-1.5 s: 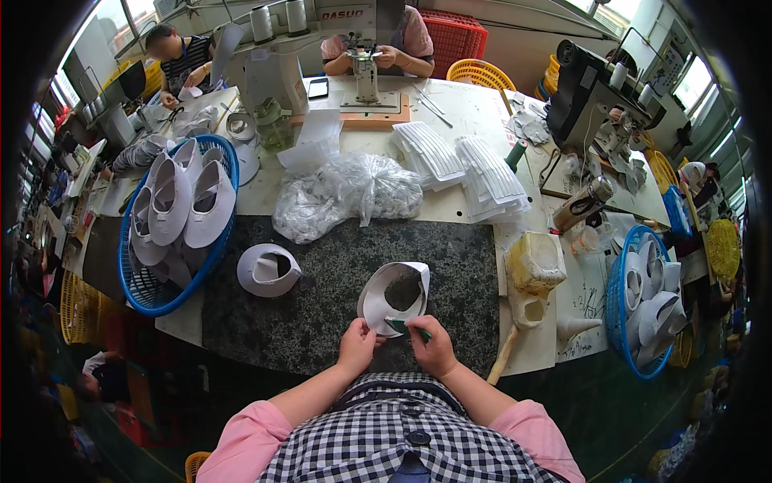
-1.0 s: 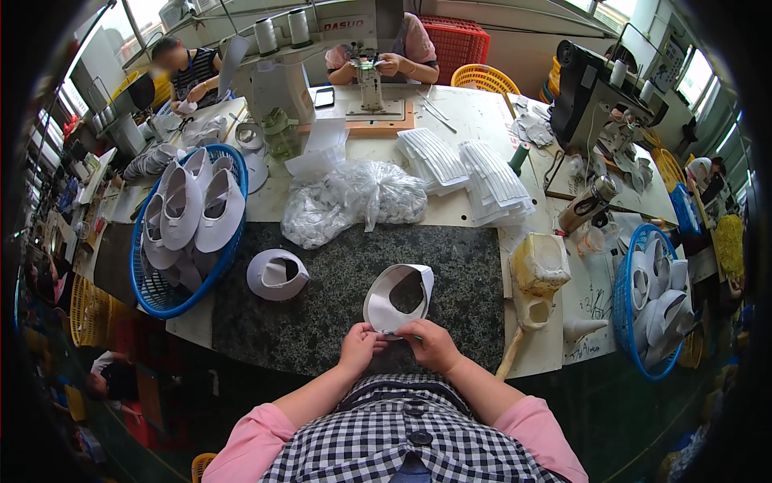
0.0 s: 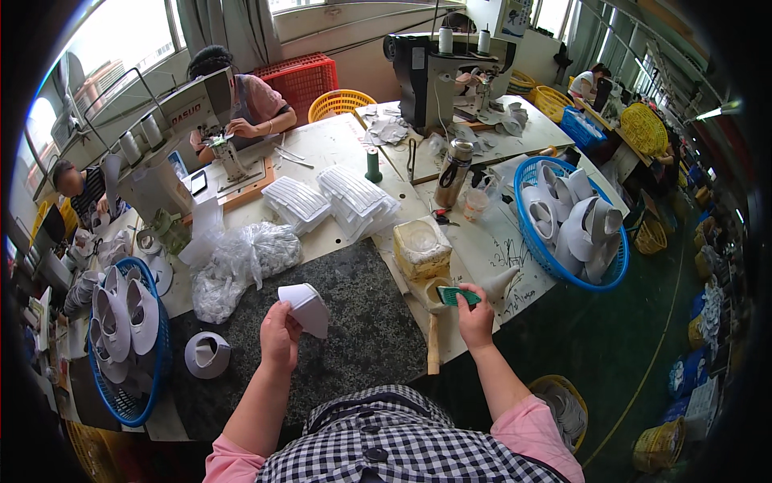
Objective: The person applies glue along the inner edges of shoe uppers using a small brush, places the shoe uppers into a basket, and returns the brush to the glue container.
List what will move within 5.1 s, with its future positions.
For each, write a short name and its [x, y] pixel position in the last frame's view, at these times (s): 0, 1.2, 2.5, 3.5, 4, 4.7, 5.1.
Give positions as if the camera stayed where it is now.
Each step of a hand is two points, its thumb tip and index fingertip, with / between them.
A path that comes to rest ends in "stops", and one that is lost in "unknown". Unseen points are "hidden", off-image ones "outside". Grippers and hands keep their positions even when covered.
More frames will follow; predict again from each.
green glue brush: [456, 296] [364, 351] [363, 353] [336, 346] [451, 292] [453, 302] [372, 305]
white shoe upper: [305, 309] [333, 343] [341, 355] [331, 356] [331, 358] [325, 347] [319, 349]
left hand: [286, 302]/[298, 297] [327, 363]/[331, 340] [316, 353]/[329, 342] [310, 353]/[326, 335] [311, 366]/[317, 348] [308, 350]/[310, 337] [314, 357]/[309, 334]
right hand: [458, 295]/[463, 286] [370, 349]/[364, 339] [373, 359]/[363, 354] [351, 351]/[338, 348] [457, 290]/[459, 283] [461, 291]/[462, 286] [382, 290]/[380, 282]

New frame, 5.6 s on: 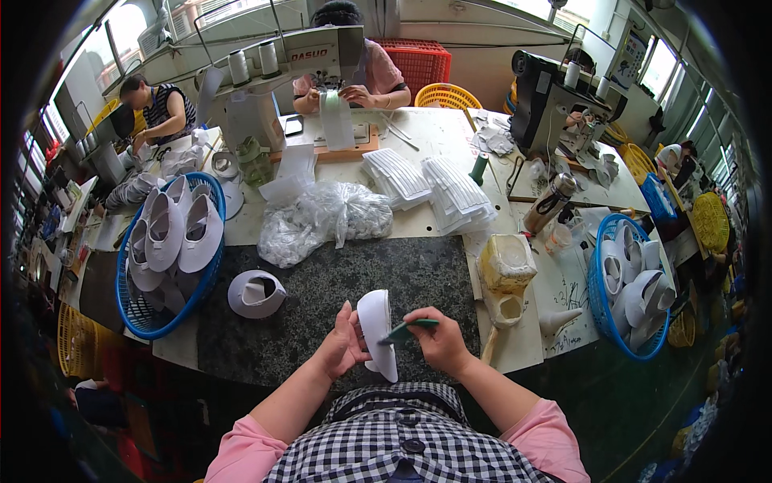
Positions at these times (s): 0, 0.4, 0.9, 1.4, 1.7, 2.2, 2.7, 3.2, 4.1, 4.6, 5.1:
green glue brush: [407, 330] [390, 342] [382, 335] [393, 352] [389, 351] [393, 344] [381, 350] [386, 341] [523, 311] [417, 301] [400, 327]
white shoe upper: [378, 332] [371, 330] [362, 330] [370, 339] [370, 341] [368, 333] [363, 331] [360, 328] [358, 316] [390, 325] [382, 327]
left hand: [345, 300]/[376, 309] [332, 304]/[364, 319] [351, 345]/[351, 325] [350, 349]/[352, 328] [353, 353]/[353, 331] [335, 324]/[356, 317] [351, 362]/[350, 344] [350, 358]/[345, 342] [323, 312]/[337, 306] [354, 307]/[373, 302] [352, 302]/[373, 306]
right hand: [411, 326]/[408, 319] [395, 342]/[391, 336] [387, 333]/[384, 325] [394, 355]/[388, 347] [391, 352]/[387, 343] [399, 350]/[395, 342] [391, 360]/[380, 351] [401, 360]/[387, 352] [528, 310]/[533, 305] [424, 291]/[426, 282] [402, 332]/[398, 324]

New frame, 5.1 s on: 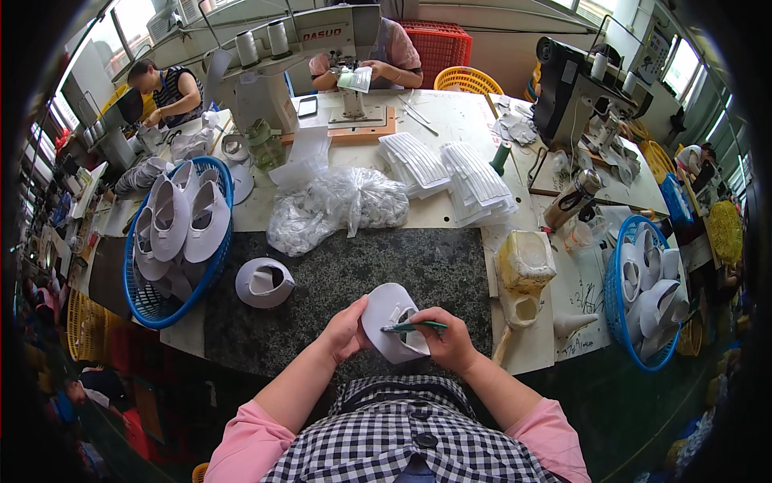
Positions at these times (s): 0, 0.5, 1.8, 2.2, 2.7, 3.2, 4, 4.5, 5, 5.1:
green glue brush: [413, 326] [426, 330] [473, 341] [443, 327] [378, 318] [367, 326] [332, 328] [307, 329] [373, 359] [376, 357]
white shoe upper: [394, 322] [403, 317] [400, 332] [296, 314] [123, 170] [151, 205] [152, 192] stops
white shoe upper: [264, 283] [264, 283] [264, 283] [264, 283] [264, 283] [264, 283] [274, 288] [271, 284] [312, 297] [312, 294]
left hand: [365, 296]/[386, 300] [372, 291]/[390, 299] [373, 324]/[376, 311] [288, 310]/[293, 301] [118, 202]/[119, 197] [149, 227]/[141, 228] [184, 297]/[184, 288] [275, 296]/[258, 267] [272, 306]/[260, 279] [310, 324]/[289, 289]
right hand: [415, 331]/[411, 323] [427, 338]/[421, 328] [478, 339]/[481, 331] [450, 322]/[452, 316] [386, 313]/[391, 307] [368, 315]/[376, 308] [305, 301]/[300, 292] [289, 330]/[290, 316] [351, 333]/[355, 324] [352, 331]/[356, 321]

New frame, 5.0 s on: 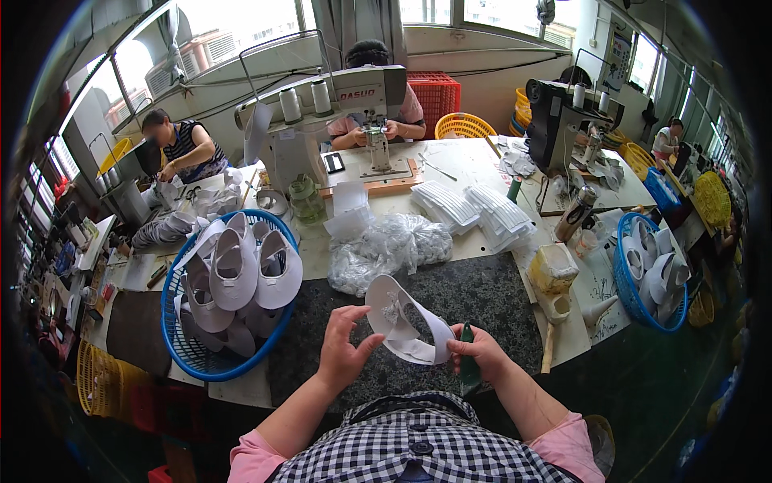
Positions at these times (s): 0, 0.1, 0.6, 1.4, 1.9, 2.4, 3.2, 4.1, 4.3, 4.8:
green glue brush: [468, 360] [470, 357] [507, 362] [511, 351] [490, 330] [484, 334] [536, 335] [564, 307] [572, 317] [481, 319]
white shoe upper: [408, 320] [410, 317] [439, 331] [471, 324] [482, 344] [471, 347] [426, 342] [445, 326] stops
left hand: [377, 332]/[361, 311] [413, 342]/[391, 315] [396, 309]/[393, 309] [456, 311]/[463, 316] [478, 339]/[480, 342] [459, 331]/[459, 326] [417, 331]/[413, 323] [443, 328]/[436, 314] [441, 328]/[432, 315] [443, 323]/[437, 310]
right hand: [448, 342]/[445, 337] [450, 339]/[446, 334] [487, 346]/[480, 343] [501, 356]/[497, 342] [494, 335]/[495, 316] [484, 339]/[490, 335] [536, 309]/[524, 322] [567, 305]/[567, 298] [576, 311]/[577, 306] [480, 320]/[480, 312]

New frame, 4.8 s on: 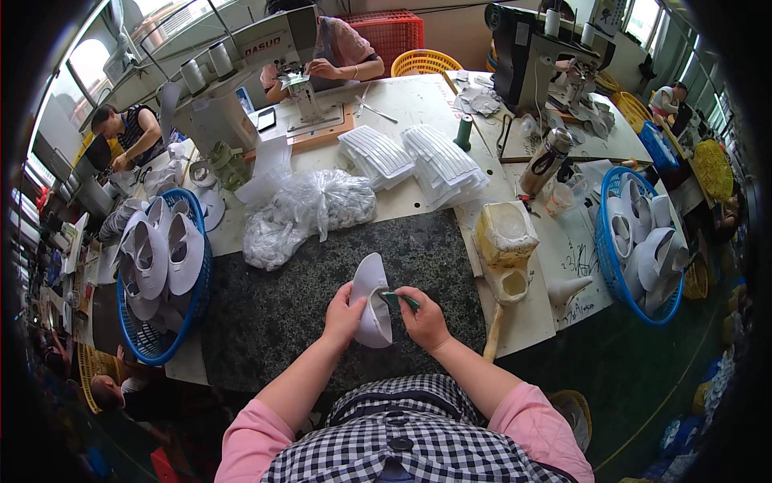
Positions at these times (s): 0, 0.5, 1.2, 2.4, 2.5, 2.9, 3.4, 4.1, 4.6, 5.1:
green glue brush: [402, 298] [399, 322] [405, 310] [452, 321] [468, 316] [532, 287] [499, 301] [359, 325] [379, 336] [394, 331]
white shoe upper: [372, 301] [379, 308] [374, 307] [365, 303] [366, 321] [361, 322] [365, 320] [365, 320] [366, 321] [374, 331]
left hand: [363, 297]/[359, 281] [372, 293]/[359, 276] [357, 328]/[352, 300] [341, 339]/[349, 325] [343, 351]/[353, 335] [338, 327]/[322, 314] [333, 327]/[338, 328] [334, 331]/[342, 330] [336, 334]/[345, 332] [349, 343]/[357, 339]
right hand: [401, 300]/[399, 290] [399, 319]/[397, 310] [412, 301]/[411, 291] [456, 314]/[453, 306] [470, 311]/[468, 303] [535, 282]/[538, 275] [506, 292]/[505, 285] [361, 327]/[353, 320] [390, 336]/[371, 335] [404, 341]/[395, 333]

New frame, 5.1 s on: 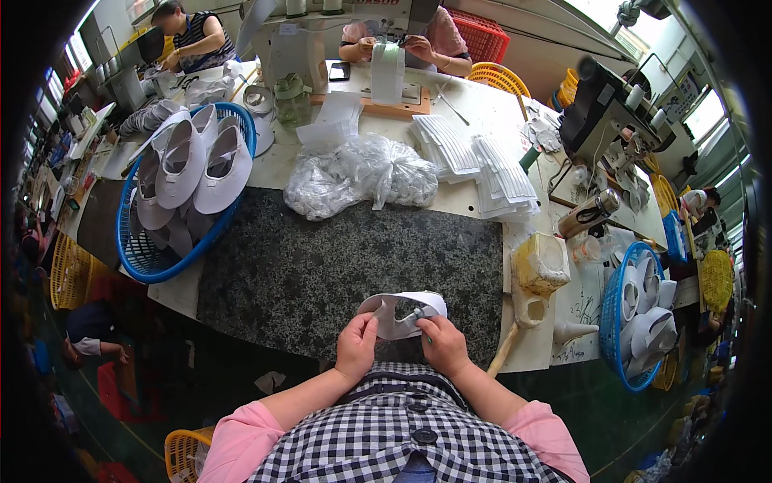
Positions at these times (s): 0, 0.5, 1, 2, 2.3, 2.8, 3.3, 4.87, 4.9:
green glue brush: [419, 319] [384, 328] [458, 317] [538, 328] [473, 303] [462, 309] [457, 301] [498, 324] [509, 322]
white shoe upper: [402, 314] [376, 306] [373, 307] [421, 290] [425, 297] [427, 304] [428, 305] [409, 302] [409, 303]
left hand: [373, 319]/[380, 317] [340, 312]/[350, 314] [318, 307]/[319, 301] [414, 303]/[413, 294] [421, 318]/[420, 296] [415, 312]/[425, 305] [416, 315]/[425, 308] [401, 302]/[406, 293] [400, 302]/[405, 293]
right hand: [425, 332]/[420, 322] [386, 335]/[380, 329] [462, 320]/[469, 313] [548, 320]/[552, 316] [481, 296]/[485, 287] [464, 310]/[469, 300] [458, 300]/[457, 292] [499, 324]/[512, 318] [509, 322]/[522, 316]

